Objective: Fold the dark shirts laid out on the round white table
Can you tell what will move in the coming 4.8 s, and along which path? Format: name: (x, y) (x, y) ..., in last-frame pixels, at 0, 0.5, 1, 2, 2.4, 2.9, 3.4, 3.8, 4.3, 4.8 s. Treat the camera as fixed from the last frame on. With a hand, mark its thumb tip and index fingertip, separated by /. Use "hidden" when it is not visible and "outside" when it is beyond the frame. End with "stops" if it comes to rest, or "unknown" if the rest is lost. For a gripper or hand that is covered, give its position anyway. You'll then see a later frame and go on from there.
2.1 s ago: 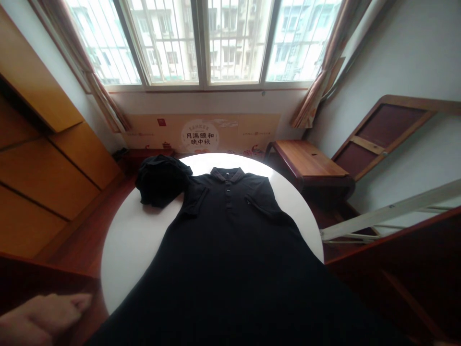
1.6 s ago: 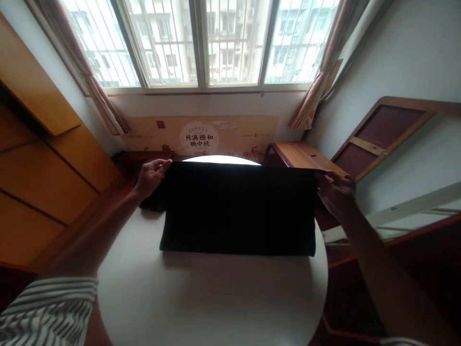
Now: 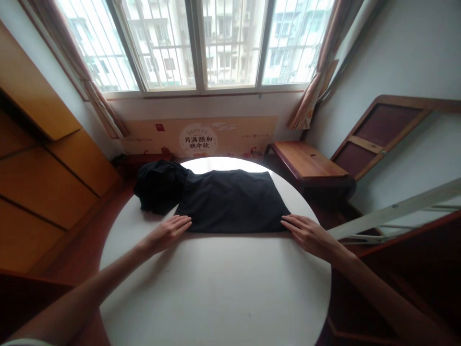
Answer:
black polo shirt: (232, 203) (232, 214) (236, 242) (237, 241) (233, 248) (232, 248) (233, 246) (244, 251) (259, 245) (261, 235)
left hand: (180, 230)/(194, 226) (172, 245)/(189, 241) (170, 277)/(187, 270) (178, 188)/(176, 187) (212, 211)/(216, 203) (185, 213)/(181, 202) (183, 239)/(183, 228) (212, 221)/(209, 204) (287, 232)/(270, 206) (314, 282)/(302, 239)
right hand: (292, 230)/(278, 224) (306, 247)/(285, 240) (313, 275)/(292, 263) (278, 181)/(277, 179) (238, 217)/(234, 204) (261, 207)/(262, 195) (256, 208)/(256, 194) (214, 204)/(213, 202) (245, 192)/(245, 190) unknown

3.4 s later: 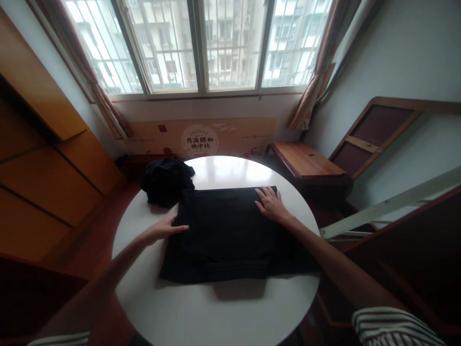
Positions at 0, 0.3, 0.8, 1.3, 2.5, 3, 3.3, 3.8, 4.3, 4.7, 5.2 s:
black polo shirt: (233, 235) (244, 237) (257, 233) (259, 225) (267, 228) (268, 235) (263, 233) (263, 233) (263, 232) (267, 227) (265, 226)
left hand: (188, 227)/(188, 219) (215, 209)/(212, 196) (282, 220)/(268, 198) (306, 263)/(297, 227) (301, 280)/(302, 269) (247, 274)/(241, 269) (241, 280)/(241, 285) (252, 282)/(247, 284) (256, 290)/(248, 289) (288, 253)/(289, 245) (297, 265)/(300, 249)
right hand: (255, 201)/(255, 190) (216, 195)/(216, 195) (245, 186)/(245, 185) unknown

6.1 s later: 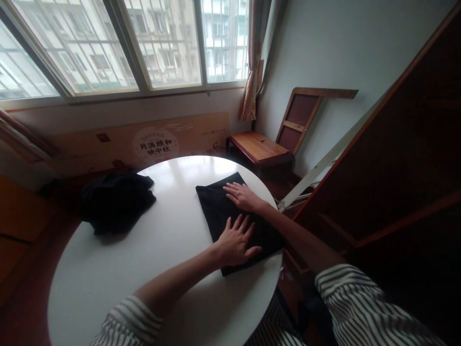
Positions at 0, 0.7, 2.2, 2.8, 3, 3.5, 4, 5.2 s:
black polo shirt: (234, 217) (238, 218) (236, 218) (236, 219) (237, 218) (231, 220) (217, 206) (217, 197)
left hand: (262, 251)/(256, 224) (203, 185)/(204, 188) (218, 210)/(203, 199) (219, 211)/(207, 198) (220, 211)/(210, 198) (204, 222)/(193, 198) (196, 194)/(185, 192) (196, 187)/(188, 188)
right hand: (229, 195)/(224, 189) (203, 243)/(202, 224) (245, 203)/(250, 204) (248, 201)/(251, 205) (244, 199)/(248, 203) (265, 197)/(256, 191) (232, 187)/(234, 181) (221, 176)/(227, 176)

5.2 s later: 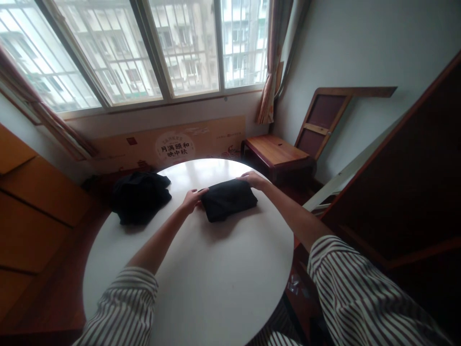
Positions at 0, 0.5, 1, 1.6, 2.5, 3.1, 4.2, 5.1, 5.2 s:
black polo shirt: (228, 199) (227, 199) (222, 214) (222, 230) (219, 227) (217, 229) (219, 225) (215, 225) (215, 224)
left hand: (209, 189)/(201, 189) (214, 197)/(209, 194) (191, 236)/(202, 233) (201, 221)/(199, 216) (196, 237)/(190, 231) (194, 253)/(194, 249) (187, 210)/(187, 211) (206, 256)/(212, 237) (198, 257)/(208, 240)
right hand: (233, 179)/(239, 179) (234, 187)/(236, 183) (261, 216)/(251, 222) (238, 209)/(240, 206) (211, 205)/(210, 206) (184, 216)/(186, 212) (233, 194)/(236, 196) (237, 236)/(229, 217) (242, 240)/(228, 226)

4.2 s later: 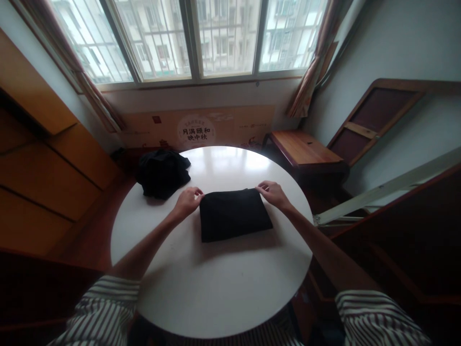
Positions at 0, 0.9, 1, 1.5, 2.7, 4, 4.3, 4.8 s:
left hand: (205, 193)/(204, 195) (218, 241)/(226, 224) (210, 239)/(222, 226) (205, 186)/(203, 178) (202, 234)/(210, 228) (205, 239)/(205, 237) (205, 239)/(206, 227) (201, 234)/(206, 230)
right hand: (253, 186)/(256, 190) (251, 228)/(246, 209) (256, 234)/(244, 218) (262, 185)/(264, 178) (254, 219)/(264, 224) (254, 203)/(255, 201) (259, 225)/(251, 200) (258, 213)/(252, 200)

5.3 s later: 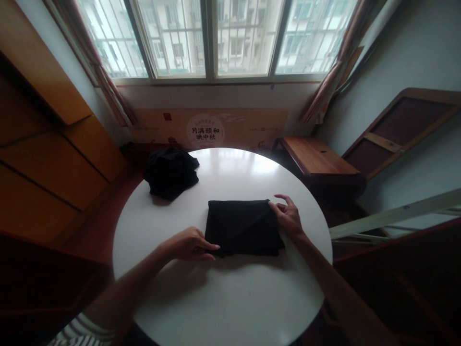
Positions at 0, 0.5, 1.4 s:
black polo shirt: (243, 227) (242, 226) (234, 228)
left hand: (211, 260)/(221, 251) (210, 211)/(207, 204) (223, 192)/(219, 189)
right hand: (268, 203)/(272, 197) (254, 206)/(255, 198) (271, 241)/(257, 228)

